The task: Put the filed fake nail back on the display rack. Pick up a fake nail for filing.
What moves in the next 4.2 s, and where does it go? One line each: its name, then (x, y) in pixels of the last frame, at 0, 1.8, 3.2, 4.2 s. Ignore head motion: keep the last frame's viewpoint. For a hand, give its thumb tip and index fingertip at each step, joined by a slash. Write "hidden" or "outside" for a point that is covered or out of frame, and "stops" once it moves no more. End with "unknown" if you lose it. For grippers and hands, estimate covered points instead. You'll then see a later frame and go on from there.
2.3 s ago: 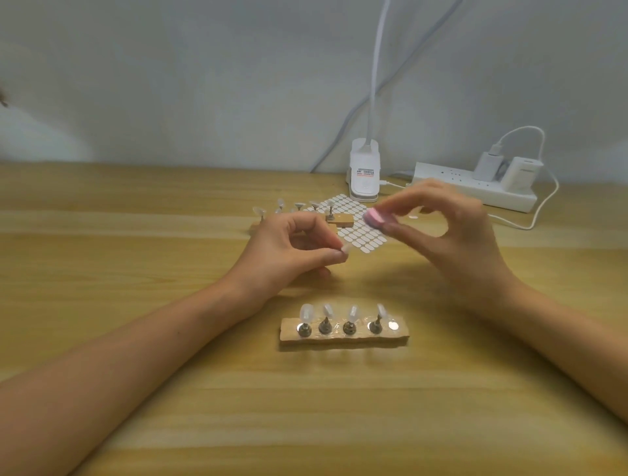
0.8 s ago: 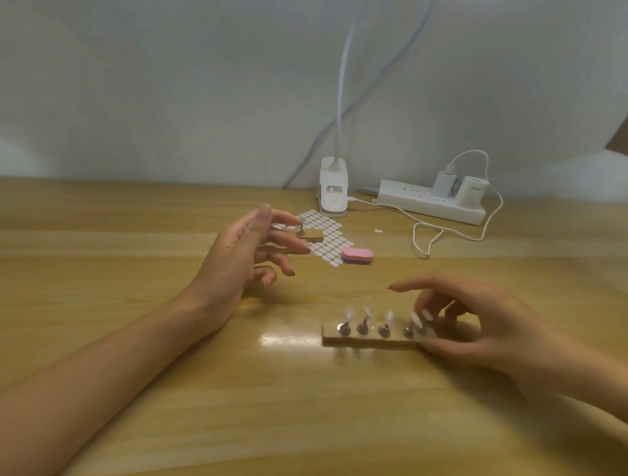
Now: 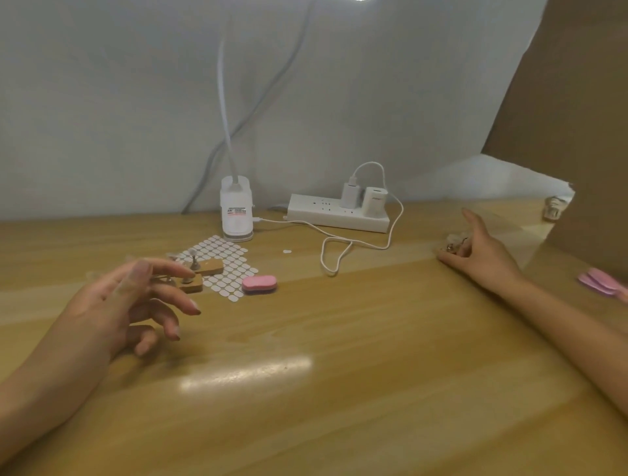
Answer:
pink nail buffer block: (259, 284) (259, 284) (254, 261) (219, 301)
wooden nail display rack: (169, 287) (169, 287) (213, 374) (212, 369)
left hand: (133, 251)/(179, 263) (142, 273)/(64, 195) (162, 371)/(164, 304) (210, 313)/(197, 250)
right hand: (433, 253)/(461, 207) (388, 250)/(374, 218) (262, 264)/(242, 247) (223, 305)/(204, 285)

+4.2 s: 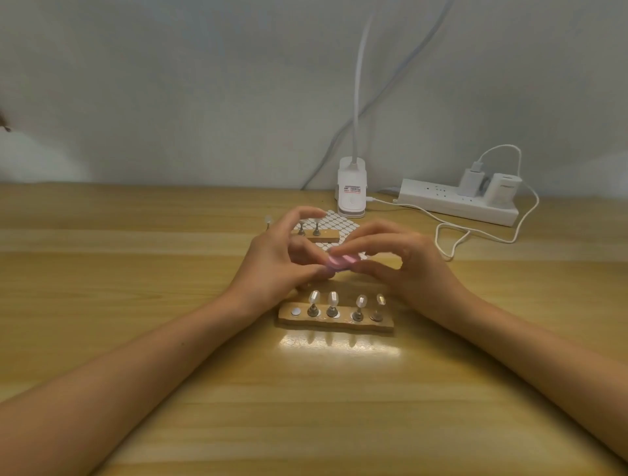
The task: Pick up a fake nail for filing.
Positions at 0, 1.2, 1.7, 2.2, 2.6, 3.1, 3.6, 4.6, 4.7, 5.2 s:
pink nail buffer block: (342, 262) (338, 274) (346, 260) (336, 274) (337, 274) (345, 260) (336, 276) (343, 264) (339, 269) (342, 264)
left hand: (333, 272)/(327, 215) (343, 274)/(329, 229) (343, 274)/(330, 230) (345, 274)/(327, 233) (345, 274)/(328, 234) (342, 275)/(328, 237) (341, 277)/(327, 237) stops
right hand: (349, 264)/(334, 245) (345, 273)/(335, 259) (348, 268)/(339, 252) (346, 275)/(337, 260) (345, 275)/(337, 262) (349, 266)/(339, 256) (346, 273)/(335, 260) (347, 272)/(340, 259) stops

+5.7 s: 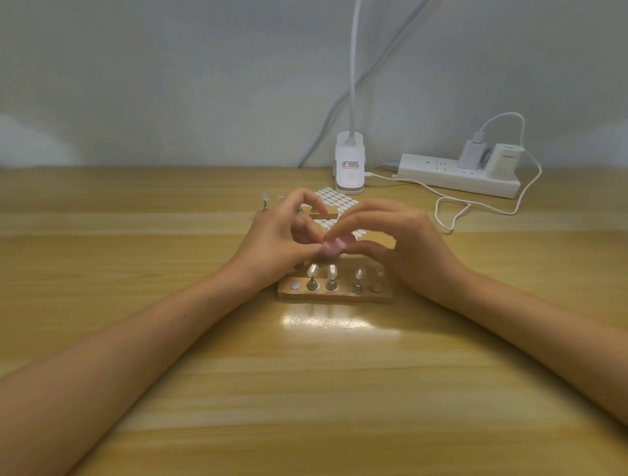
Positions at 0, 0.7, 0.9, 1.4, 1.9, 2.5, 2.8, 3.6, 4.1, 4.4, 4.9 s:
pink nail buffer block: (337, 246) (341, 239) (337, 241) (337, 238) (342, 233) (338, 237) stops

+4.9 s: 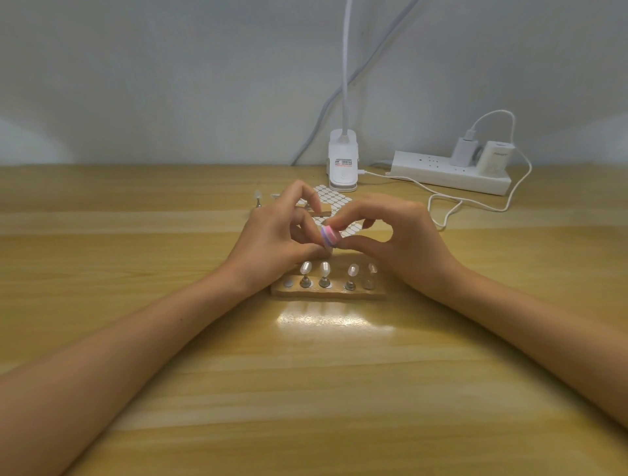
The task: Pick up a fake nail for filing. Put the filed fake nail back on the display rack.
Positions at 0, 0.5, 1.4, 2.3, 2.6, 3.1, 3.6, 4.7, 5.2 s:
pink nail buffer block: (330, 237) (330, 235) (344, 229) (336, 248) (343, 234) (350, 224) (359, 218) stops
wide fake nail on metal stand: hidden hidden (331, 244) (332, 248) (332, 249) (326, 242) (293, 270) (293, 267) (299, 271)
left hand: (329, 252)/(315, 216) (329, 253)/(315, 217) (331, 250)/(311, 220) (340, 250)/(311, 220) (334, 251)/(311, 221) (329, 250)/(309, 218) (294, 283)/(316, 232) (302, 281)/(322, 223) (325, 278)/(343, 218)
right hand: (334, 236)/(335, 231) (332, 238)/(331, 233) (342, 231)/(330, 216) (343, 250)/(327, 233) (344, 242)/(331, 227) (353, 232)/(341, 212) (363, 224)/(353, 208) stops

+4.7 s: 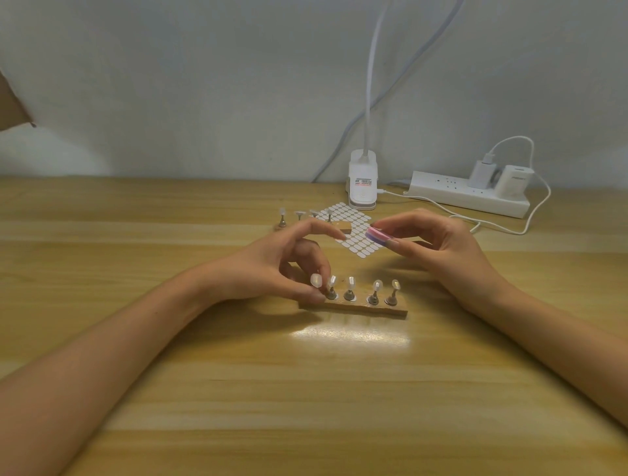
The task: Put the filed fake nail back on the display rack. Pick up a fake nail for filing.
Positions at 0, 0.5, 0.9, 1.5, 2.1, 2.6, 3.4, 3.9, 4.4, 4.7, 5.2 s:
pink nail buffer block: (380, 237) (379, 238) (383, 234) (363, 240) (354, 251) (353, 252) (357, 254) stops
narrow fake nail on metal stand: (333, 286) (338, 287) (338, 278) (348, 263) (351, 266) stops
left hand: (325, 297)/(345, 242) (347, 295)/(366, 238) (345, 282)/(365, 220) (351, 270)/(347, 219) (350, 271)/(341, 233) (350, 271)/(340, 236) (349, 272)/(339, 239) stops
right hand: (383, 242)/(376, 228) (386, 243)/(375, 227) (390, 237)/(379, 221) (365, 246)/(365, 233) (356, 253)/(356, 239) (356, 255)/(356, 241) (359, 259)/(358, 245) (357, 258)/(357, 247) (357, 257)/(358, 249) stops

